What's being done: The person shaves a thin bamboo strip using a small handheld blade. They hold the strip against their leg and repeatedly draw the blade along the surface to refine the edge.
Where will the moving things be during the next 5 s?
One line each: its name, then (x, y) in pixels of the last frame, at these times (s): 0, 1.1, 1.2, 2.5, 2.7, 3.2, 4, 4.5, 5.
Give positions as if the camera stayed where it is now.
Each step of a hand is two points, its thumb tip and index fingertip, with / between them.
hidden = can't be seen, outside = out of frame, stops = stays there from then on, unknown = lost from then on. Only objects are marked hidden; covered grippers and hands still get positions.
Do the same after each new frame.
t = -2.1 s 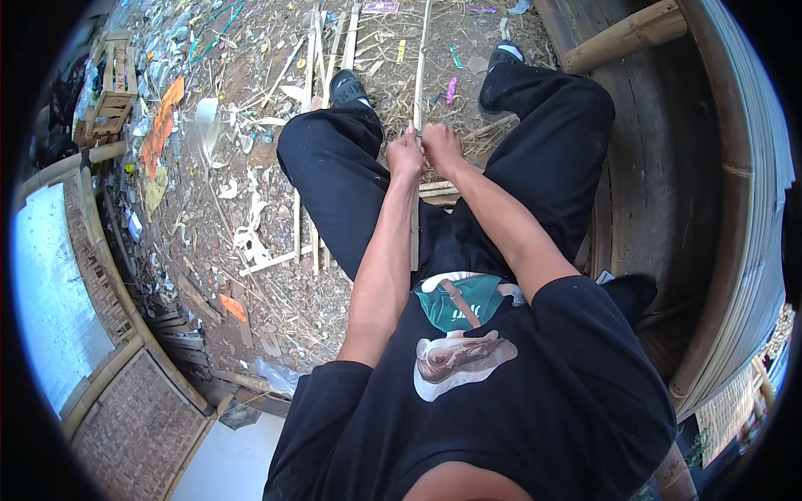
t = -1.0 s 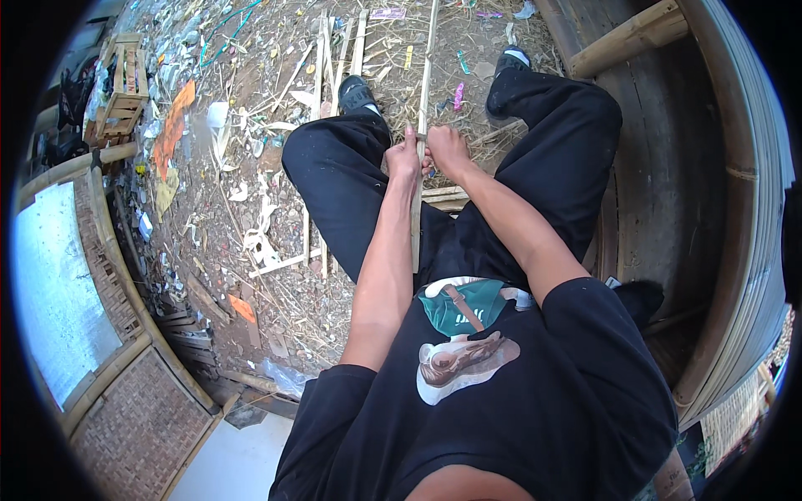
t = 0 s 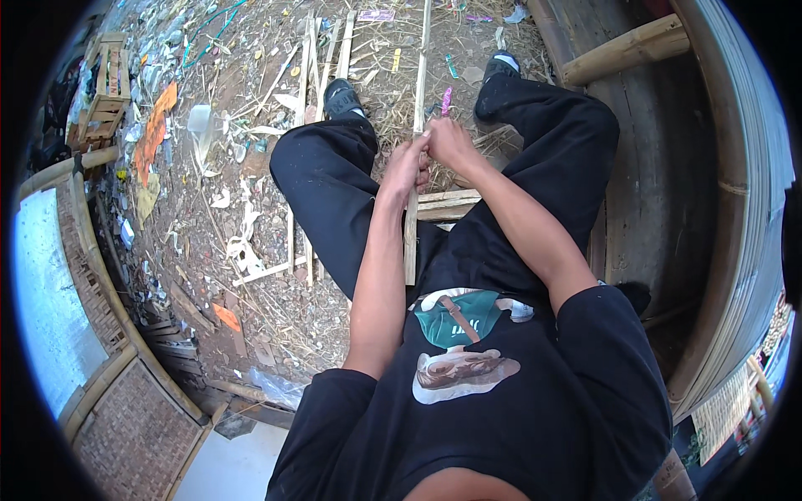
long thin bamboo strip: (417, 129) (419, 122) (420, 122) stops
small metal blade: hidden (416, 132) (419, 130) (434, 97) (432, 97) (430, 101) (434, 103) (429, 103) (428, 105)
left hand: (425, 130)/(428, 147) (425, 138)/(428, 144) (422, 135)/(429, 143) (420, 116)/(413, 118) (418, 115)/(411, 119) (405, 111)/(399, 115) stops
right hand: (431, 137)/(433, 136) (435, 123)/(436, 124) (435, 126)/(436, 125) (437, 100)/(434, 107) (436, 102)/(434, 107) (434, 102)/(432, 111) (437, 104)/(434, 111) (433, 106)/(430, 113) (433, 108)/(428, 117)

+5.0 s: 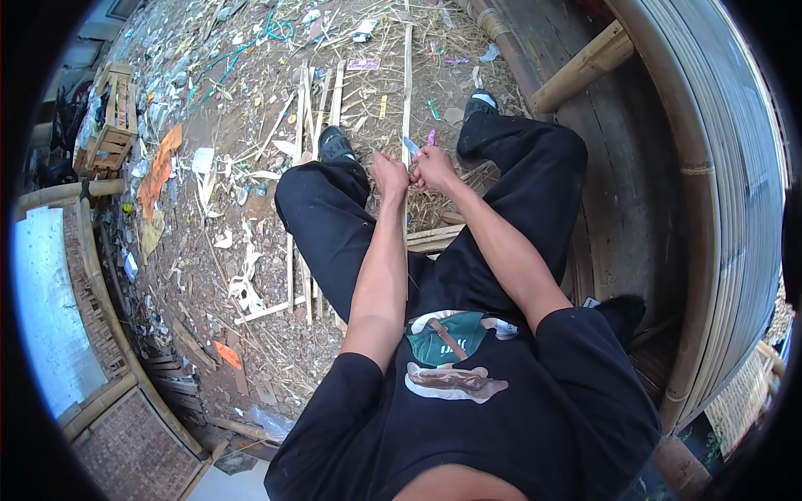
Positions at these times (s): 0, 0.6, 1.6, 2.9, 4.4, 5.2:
long thin bamboo strip: (406, 158) (388, 163) (402, 148) (389, 172) (393, 213) (394, 212)
small metal blade: (412, 148) (398, 151) (405, 103) (389, 119) (395, 221) (410, 138)
left hand: (395, 152)/(390, 157) (376, 163)/(371, 165) (337, 187)/(355, 191) (386, 197)/(395, 206) (405, 254)/(404, 257) (398, 242)/(404, 246)
right hand: (417, 150)/(413, 159) (413, 152)/(410, 160) (408, 106)/(403, 116) (398, 120)/(401, 129) (407, 212)/(407, 224) (421, 140)/(415, 148)

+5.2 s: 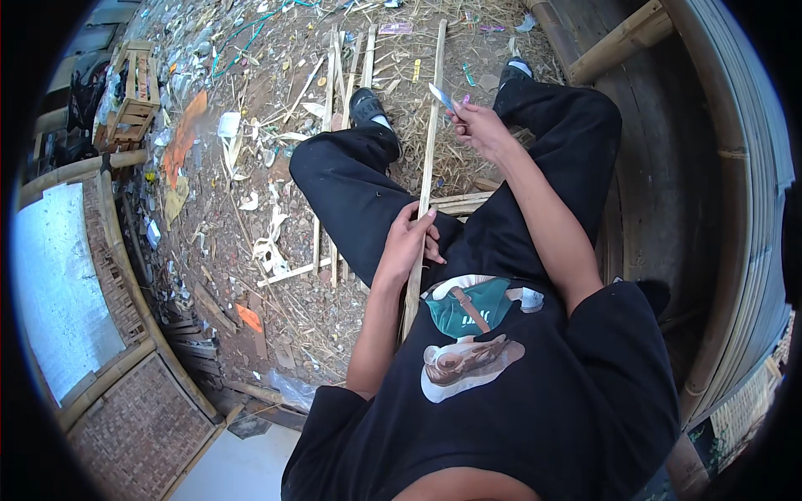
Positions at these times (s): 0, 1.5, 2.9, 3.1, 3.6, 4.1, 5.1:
long thin bamboo strip: (427, 173) (446, 130) (449, 148) (450, 143) (451, 144) stops
small metal blade: (445, 100) (453, 117) (442, 125) (453, 103) (466, 127) (456, 144) (458, 147)
left hand: (431, 204)/(436, 209) (447, 180)/(453, 180) (448, 187)/(445, 191) (451, 181)/(448, 183) (454, 167)/(451, 175) (447, 182)/(446, 183) (447, 178)/(445, 176)
right hand: (457, 103)/(450, 110) (478, 120)/(466, 109) (477, 133)/(437, 115) (481, 124)/(453, 98) (477, 122)/(481, 139) (465, 137)/(468, 155) (471, 142)/(477, 160)

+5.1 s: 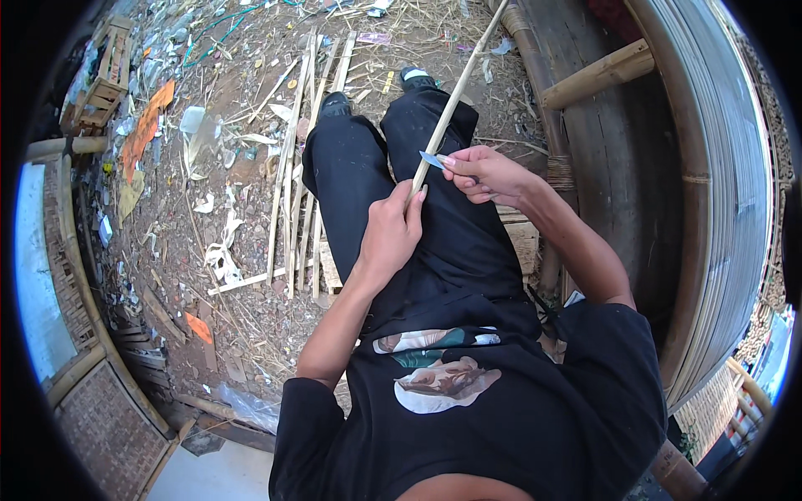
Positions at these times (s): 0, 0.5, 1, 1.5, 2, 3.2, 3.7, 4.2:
small metal blade: (434, 160) (429, 166) (458, 133) (424, 167) (421, 176) (425, 182) (431, 169) (434, 168)
left hand: (421, 191)/(419, 188) (418, 189)/(417, 187) (399, 215)/(397, 210) (415, 188)/(415, 186) (407, 203)/(407, 199) (427, 206)/(422, 208) (423, 211)/(418, 212) (411, 222)/(409, 217)
right hand: (447, 157)/(451, 175) (440, 157)/(443, 175) (476, 131)/(468, 147) (438, 166)/(449, 183) (435, 163)/(445, 185) (433, 176)/(445, 194) (438, 163)/(449, 182) (442, 158)/(451, 178)

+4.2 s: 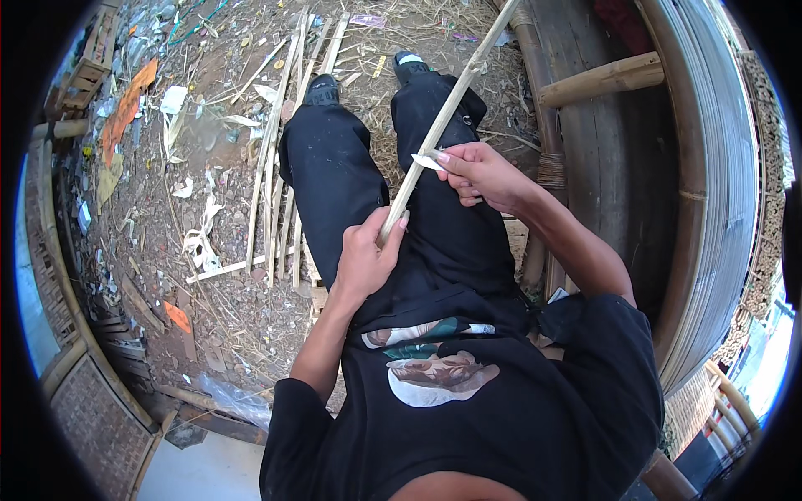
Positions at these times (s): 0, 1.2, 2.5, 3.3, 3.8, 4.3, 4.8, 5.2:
small metal blade: (429, 162) (413, 188) (419, 165) (420, 170) (427, 166) (412, 198) (459, 100) (401, 198)
left hand: (402, 217)/(399, 211) (407, 204)/(404, 184) (401, 232)/(400, 218) (396, 231)/(393, 216) (401, 229)/(400, 218) (410, 229)/(406, 226) stops
right hand: (437, 152)/(445, 173) (424, 184)/(434, 203) (430, 159)/(438, 179) (432, 156)/(443, 177) (435, 169)/(437, 189) (421, 197)/(436, 217) (463, 111)/(471, 132) (417, 191)/(435, 213)

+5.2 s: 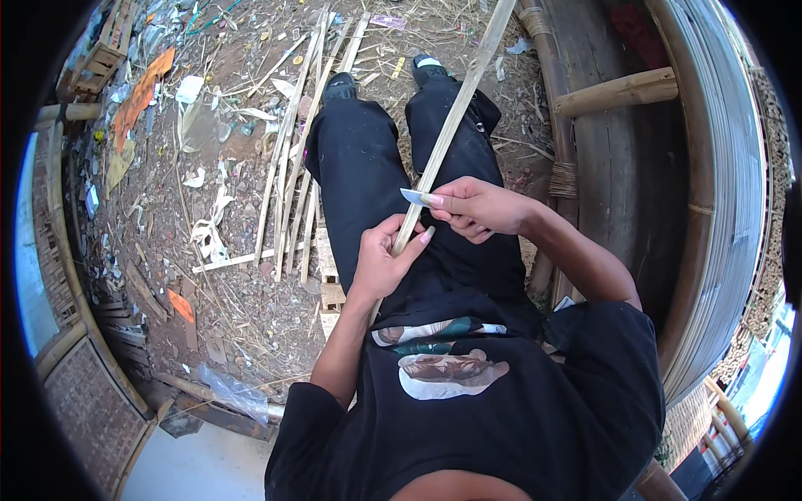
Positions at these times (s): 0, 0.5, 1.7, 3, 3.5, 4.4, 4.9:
long thin bamboo strip: (440, 150) (439, 152) (437, 155) (412, 156) (427, 152) (423, 148) (421, 155)
small metal blade: (419, 198) (406, 222) (429, 172) (528, 32) (454, 104) (455, 99) (444, 115)
left hand: (424, 233)/(421, 229) (424, 237)/(424, 224) (423, 237)/(409, 237) (415, 234)/(401, 234) stops
right hand: (434, 192)/(451, 215) (419, 215)/(439, 233) (442, 168)/(457, 191) (541, 43)/(538, 65) (470, 101)/(474, 119) (478, 83)/(485, 105) (460, 97)/(472, 121)

